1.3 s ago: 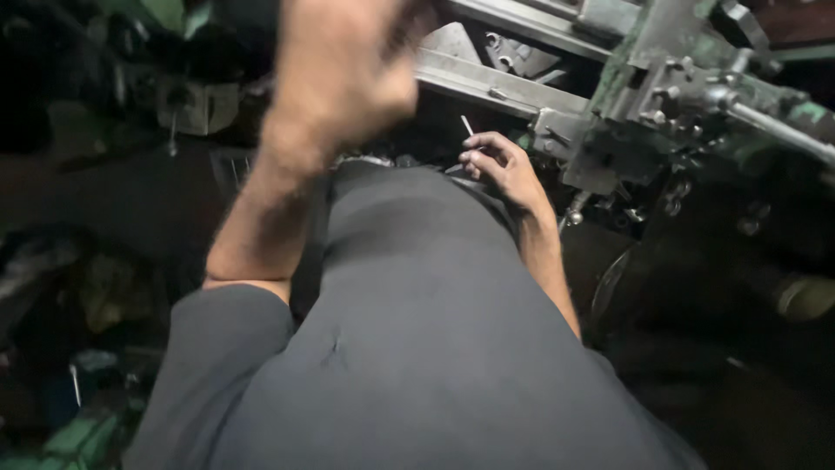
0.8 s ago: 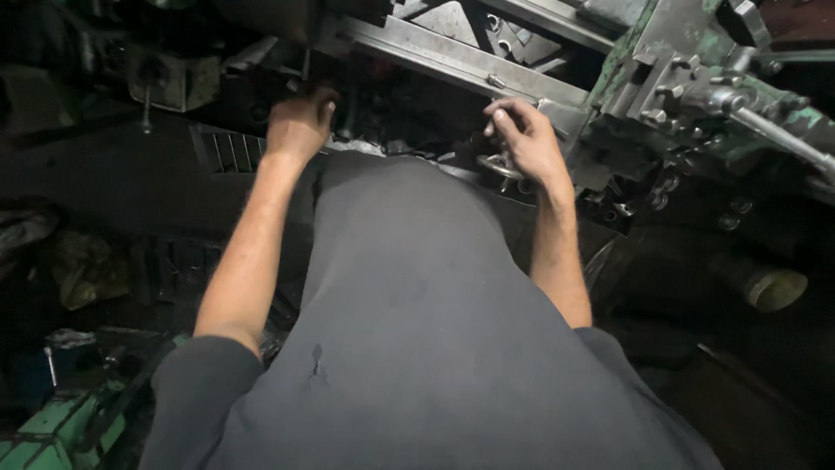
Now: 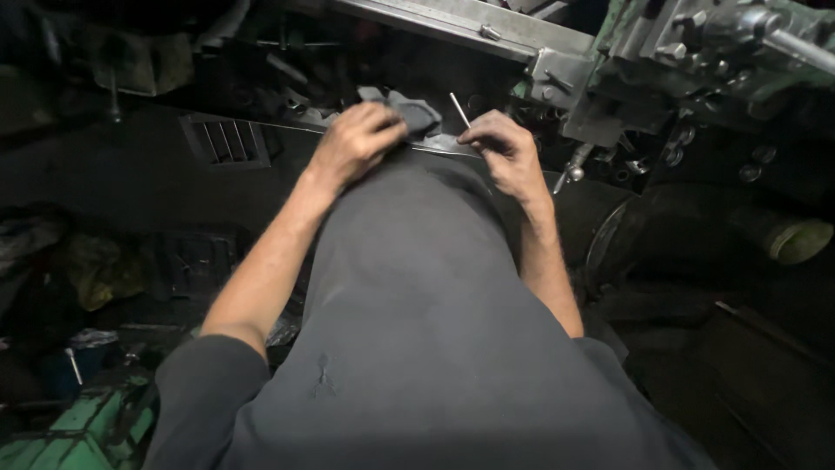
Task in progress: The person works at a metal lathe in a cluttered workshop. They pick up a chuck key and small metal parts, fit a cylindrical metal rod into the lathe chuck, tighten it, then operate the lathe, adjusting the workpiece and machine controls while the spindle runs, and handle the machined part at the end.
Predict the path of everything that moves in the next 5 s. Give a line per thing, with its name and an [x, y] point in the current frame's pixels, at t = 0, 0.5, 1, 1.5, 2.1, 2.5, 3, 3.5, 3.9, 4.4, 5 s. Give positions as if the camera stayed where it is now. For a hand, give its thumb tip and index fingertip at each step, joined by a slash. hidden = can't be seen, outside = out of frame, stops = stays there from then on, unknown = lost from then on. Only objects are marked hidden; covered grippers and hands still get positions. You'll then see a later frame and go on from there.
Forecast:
thin metal rod: [461, 111] [422, 117] [372, 112] [429, 158] [463, 143] [494, 129] [507, 136] [484, 127] [476, 133] [479, 145] [430, 121]
grey cloth rag: [406, 115] [373, 107] [394, 94] [350, 67] hidden hidden hidden hidden hidden hidden hidden
small cylindrical metal part: [489, 33] [489, 33] [489, 33] [489, 33] [489, 33] [482, 53] [472, 83] [459, 120] [451, 125] [439, 129] [425, 133]
left hand: [388, 140]/[396, 126] [357, 149]/[365, 133] [387, 124]/[356, 128] [340, 87]/[331, 55] [400, 141]/[396, 128] [467, 36]/[478, 25] [472, 75]/[480, 57] [460, 129]/[463, 103] [454, 135]/[461, 111] [453, 151]/[461, 126] [438, 123]/[432, 73]
right hand: [483, 148]/[466, 138] [452, 149]/[431, 140] [421, 151]/[397, 145] [448, 189]/[451, 176] [501, 212]/[497, 202] [507, 155]/[503, 155] [540, 164]/[523, 163] [526, 137]/[507, 146] [520, 145]/[502, 157] [527, 148]/[510, 157] [463, 167]/[448, 164]

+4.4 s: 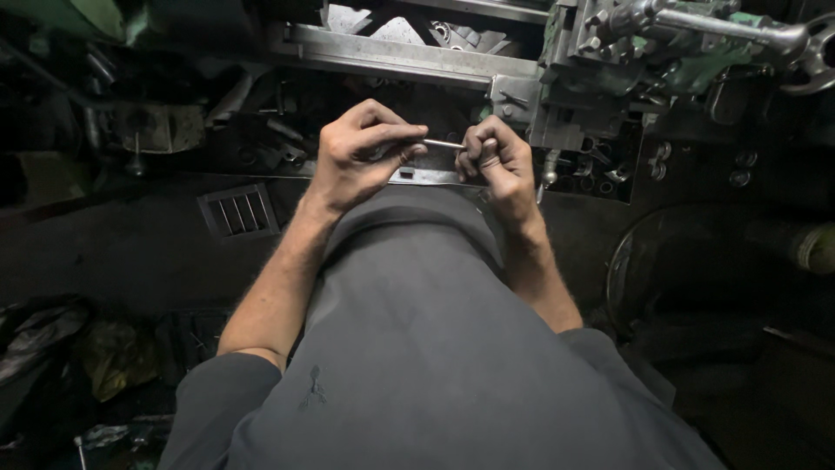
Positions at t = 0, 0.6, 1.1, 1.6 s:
thin metal rod: [444, 144] [400, 133] [379, 125] [388, 123]
small cylindrical metal part: [405, 133] [395, 138] [366, 121] hidden
left hand: [422, 152]/[422, 125] [406, 133]/[396, 94] [381, 120]/[385, 85] [395, 131]/[400, 117]
right hand: [485, 139]/[475, 154] [437, 173]/[421, 167] [429, 179]/[408, 166] [419, 159]/[404, 155]

